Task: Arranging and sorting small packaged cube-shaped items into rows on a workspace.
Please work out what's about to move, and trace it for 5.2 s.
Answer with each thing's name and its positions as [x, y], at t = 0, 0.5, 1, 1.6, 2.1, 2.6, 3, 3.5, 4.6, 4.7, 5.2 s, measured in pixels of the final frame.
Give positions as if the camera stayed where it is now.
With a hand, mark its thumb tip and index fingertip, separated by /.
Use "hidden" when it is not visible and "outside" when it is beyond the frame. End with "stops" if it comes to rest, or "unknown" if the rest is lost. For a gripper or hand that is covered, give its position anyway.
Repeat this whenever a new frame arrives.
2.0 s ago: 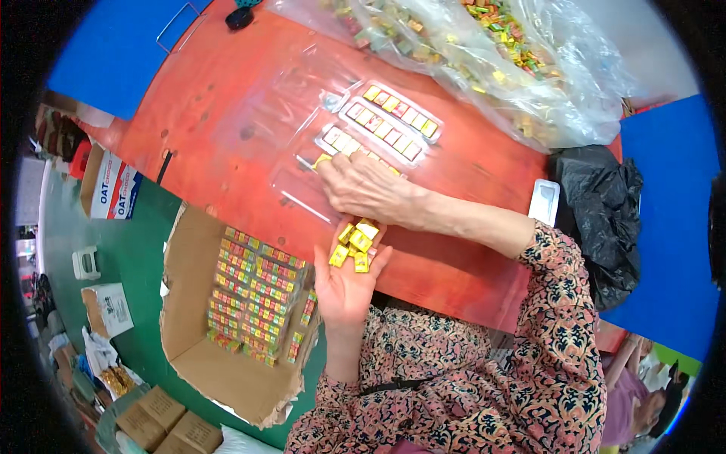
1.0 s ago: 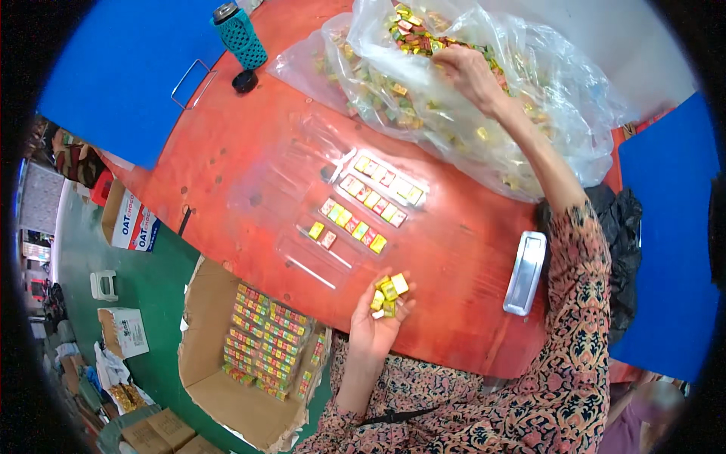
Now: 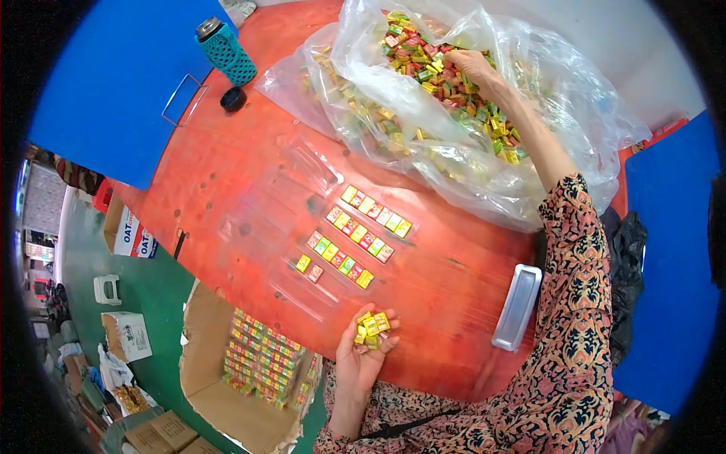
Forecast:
handful of mostly yellow wrapped cubes: [371, 330] [393, 312] [381, 288] [394, 307] [388, 321] [383, 320] [381, 319] [382, 318] [364, 321] [363, 321] [366, 313]
handful of mixed red, green and yellow cubes: [453, 64] [459, 90] [391, 295] hidden hidden hidden hidden hidden hidden hidden hidden
left hand: [351, 323]/[371, 305] [362, 301]/[394, 282] [362, 269]/[388, 257] [370, 284]/[390, 272] [365, 296]/[383, 284] [353, 302]/[376, 287] [352, 301]/[376, 285] [351, 300]/[378, 283] [349, 302]/[363, 288] [348, 303]/[366, 287] [351, 301]/[372, 279]
right hand: [445, 58]/[447, 67] [433, 61]/[440, 77] [382, 299]/[374, 281] [400, 289]/[389, 282] [391, 323]/[387, 315] [321, 271]/[317, 265] [326, 265]/[319, 259] [322, 265]/[316, 259] [372, 346]/[368, 338] [372, 342]/[369, 335] [377, 345]/[380, 338]

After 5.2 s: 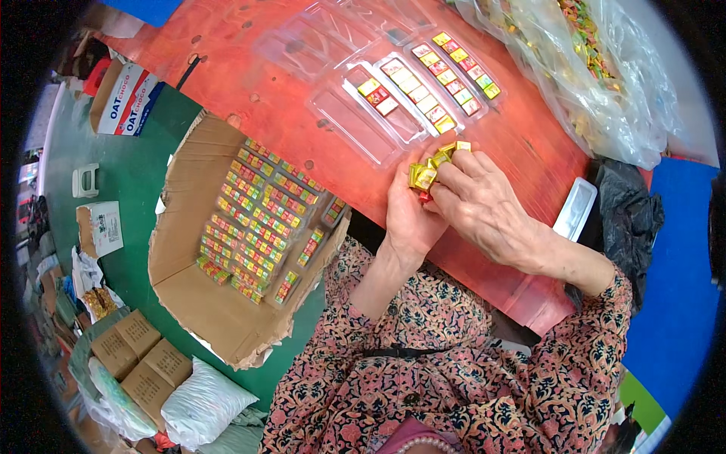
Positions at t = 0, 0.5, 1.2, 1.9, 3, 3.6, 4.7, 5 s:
handful of mostly yellow wrapped cubes: [428, 173] [435, 168] [433, 168] [437, 166] [445, 177] [448, 175] [448, 187] [451, 186]
light red wrapped cube: hidden hidden hidden [424, 190] [392, 115] stops
yellow wrapped cube: hidden hidden hidden hidden hidden [436, 126] [400, 127] [397, 120]
left hand: [414, 152]/[447, 134] [421, 154]/[454, 133] [415, 155]/[452, 136] [420, 150]/[456, 131] [415, 155]/[443, 141] [417, 153]/[449, 137] [418, 155]/[445, 146] [423, 155]/[455, 147]
right hand: [443, 212]/[449, 202] [446, 210]/[454, 201] [446, 207]/[449, 197] [440, 217]/[442, 202] [409, 123]/[407, 113] [442, 128]/[438, 126] [413, 128]/[419, 125] [417, 124]/[430, 119]

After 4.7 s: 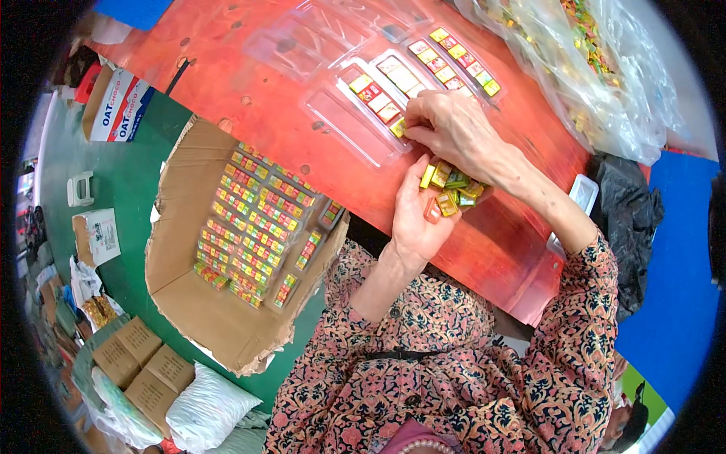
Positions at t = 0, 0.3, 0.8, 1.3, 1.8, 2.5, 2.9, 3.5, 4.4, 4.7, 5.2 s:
handful of mostly yellow wrapped cubes: [449, 187] [452, 186] [444, 187] [450, 186] [453, 183] [439, 177] [437, 187] [438, 188] [407, 207] stops
green wrapped cube: hidden hidden [456, 175] [405, 131] stops
green wrapped cube: hidden hidden hidden hidden hidden [471, 169] hidden hidden hidden [444, 155] [440, 153]
yellow wrapped cube: hidden hidden hidden hidden hidden hidden [448, 161] [428, 150] stops
left hand: [418, 155]/[446, 145] [423, 155]/[457, 146] [414, 159]/[450, 141] [418, 155]/[448, 143] [422, 156]/[458, 142] [404, 153]/[444, 134] [403, 159]/[437, 149] [410, 159]/[437, 151] [380, 181]/[421, 168] stops
right hand: [412, 127]/[419, 124] [417, 123]/[430, 118] [468, 177]/[462, 158] [422, 135]/[414, 121] [442, 126]/[443, 121] [483, 156]/[460, 151] [468, 158]/[464, 150] [456, 156]/[457, 147] [455, 173]/[451, 159] [445, 161]/[443, 142] [439, 161]/[436, 141]

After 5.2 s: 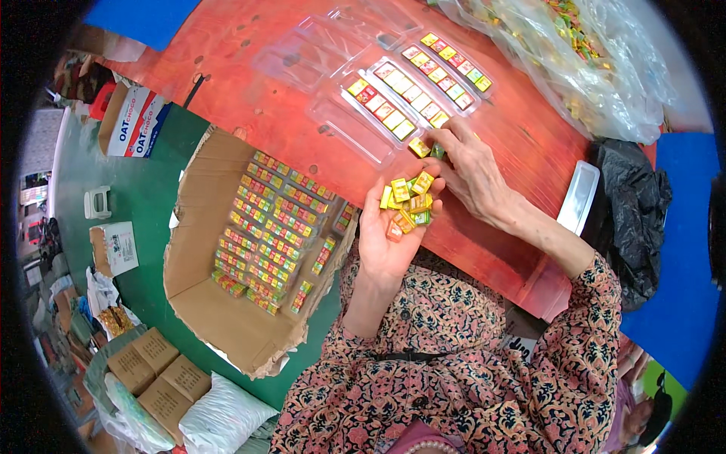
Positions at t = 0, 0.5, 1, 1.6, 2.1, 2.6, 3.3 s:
green wrapped cube: [437, 151] [441, 143] [446, 134] [391, 105] [355, 90] [351, 88] hidden
yellow wrapped cube: [420, 148] [423, 149] [426, 133] hidden hidden hidden hidden
right hand: [437, 159]/[432, 139] [443, 164]/[429, 144] [442, 143]/[438, 128] [434, 170]/[432, 151] [344, 77]/[353, 74] [361, 79]/[359, 72] [360, 87]/[353, 80]

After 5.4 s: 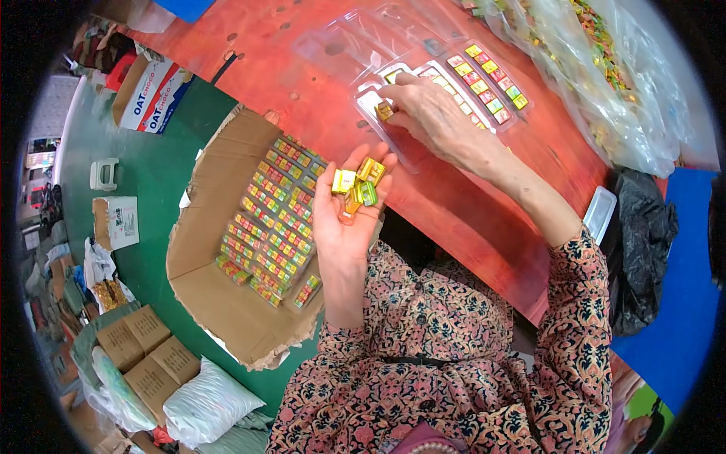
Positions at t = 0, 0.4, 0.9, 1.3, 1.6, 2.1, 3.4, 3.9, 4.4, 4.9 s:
yellow wrapped cube: hidden hidden hidden [404, 123] [398, 135] hidden [395, 146] stops
green wrapped cube: [366, 193] [371, 190] [375, 190] [377, 190] [376, 192] [378, 190] [377, 184] [377, 190] [378, 196] [380, 134]
right hand: [397, 115]/[394, 99] [387, 113]/[395, 105] [387, 114]/[398, 110] [388, 108]/[395, 104] [400, 119]/[400, 117] [401, 129]/[405, 125] [376, 229]/[364, 213] [404, 169]/[403, 168] [390, 204]/[395, 192] [398, 136]/[396, 128]

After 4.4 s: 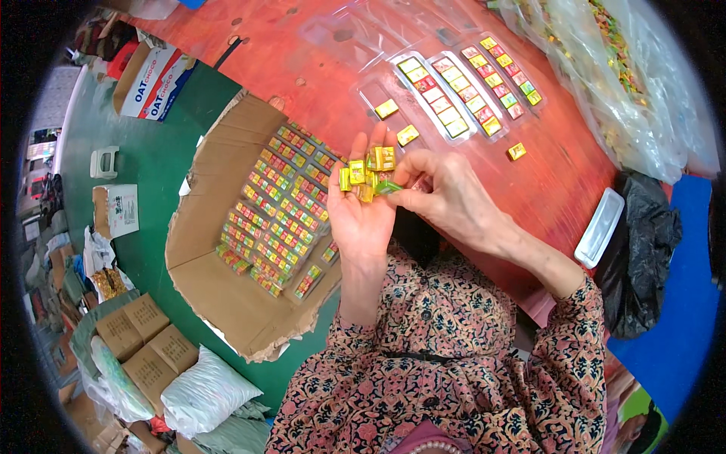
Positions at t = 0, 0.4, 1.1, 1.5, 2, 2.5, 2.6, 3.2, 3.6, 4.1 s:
handful of mostly yellow wrapped cubes: [366, 173] [367, 177] [366, 178] [361, 185] [355, 194] [469, 216] [483, 214] [482, 213] [487, 205] [490, 188]
green wrapped cube: [388, 187] [392, 122] [388, 121] [392, 110] stops
right hand: [400, 196]/[405, 183] [410, 125]/[408, 117] [407, 131]/[410, 128] [406, 124]/[410, 118] [392, 180]/[389, 169] [603, 45]/[593, 42] [609, 35]/[600, 31] outside outside outside

